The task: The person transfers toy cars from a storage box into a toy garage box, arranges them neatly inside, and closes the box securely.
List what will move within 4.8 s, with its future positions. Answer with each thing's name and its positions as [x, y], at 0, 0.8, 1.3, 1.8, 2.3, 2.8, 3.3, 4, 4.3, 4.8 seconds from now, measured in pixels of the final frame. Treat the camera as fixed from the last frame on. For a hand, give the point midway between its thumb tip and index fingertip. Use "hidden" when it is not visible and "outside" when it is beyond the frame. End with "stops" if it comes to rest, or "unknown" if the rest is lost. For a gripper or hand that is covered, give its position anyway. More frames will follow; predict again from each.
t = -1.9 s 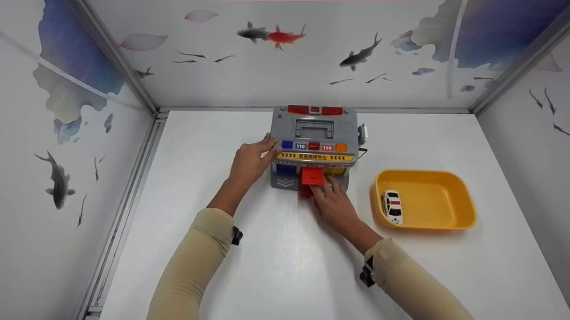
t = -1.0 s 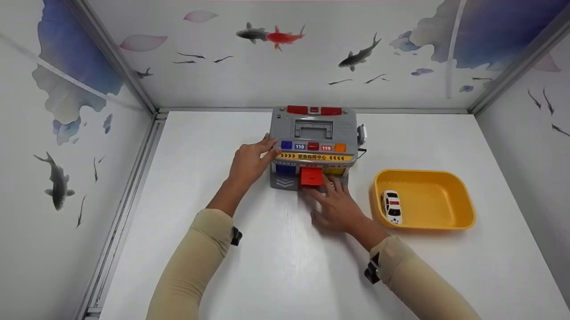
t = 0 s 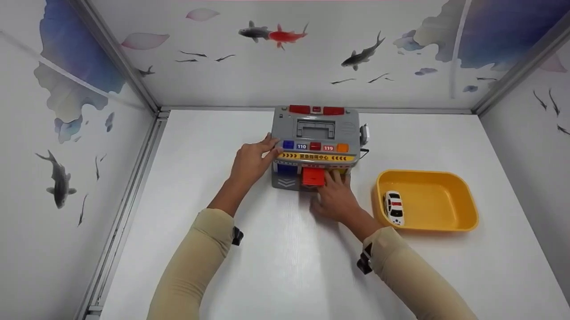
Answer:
right hand: [316, 183] [327, 191] [321, 174] [317, 170] [318, 168] [317, 166] [317, 164] [320, 164] [315, 167] [311, 164]

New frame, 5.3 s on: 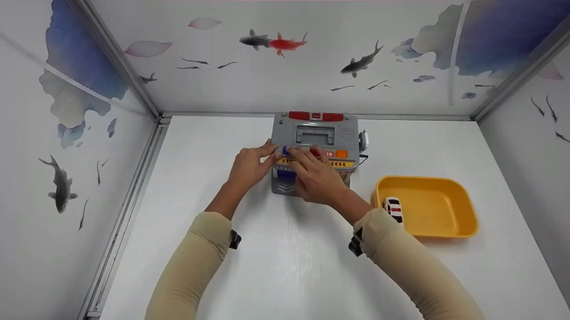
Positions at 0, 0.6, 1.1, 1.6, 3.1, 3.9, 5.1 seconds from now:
right hand: [297, 171] [299, 173] [300, 176] [296, 171] [374, 202] [390, 215] [392, 209]

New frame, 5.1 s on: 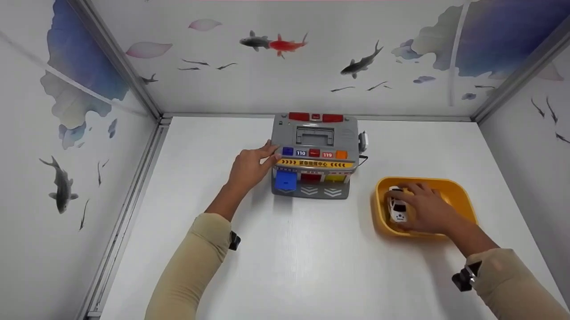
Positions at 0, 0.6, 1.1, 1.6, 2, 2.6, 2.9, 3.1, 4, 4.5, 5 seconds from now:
white toy car: [397, 205] [397, 200] [382, 200] [368, 204] [358, 206] [348, 205] [338, 206] [331, 207] [302, 208] [290, 207] [286, 206]
right hand: [392, 210] [392, 205] [377, 205] [362, 208] [354, 211] [344, 210] [335, 212] [328, 213] [300, 214] [288, 212] [284, 209]

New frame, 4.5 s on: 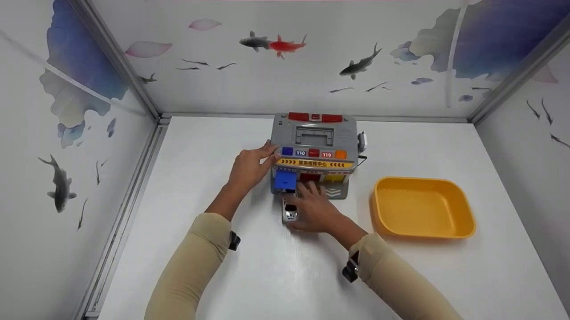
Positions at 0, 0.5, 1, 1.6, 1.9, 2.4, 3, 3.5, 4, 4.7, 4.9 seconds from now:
white toy car: [289, 207] [286, 205] [284, 202] [284, 200] [284, 199] [284, 198] [284, 196] hidden hidden hidden hidden
right hand: [288, 211] [284, 209] [282, 206] [288, 198] [288, 199] [286, 203] [288, 199] [292, 194] stops

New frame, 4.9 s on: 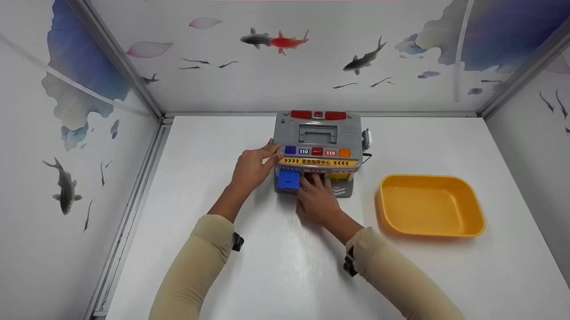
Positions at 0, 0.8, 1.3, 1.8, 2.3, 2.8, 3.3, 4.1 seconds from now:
right hand: [299, 194] [300, 199] [307, 202] [306, 193] [294, 178] [291, 175] stops

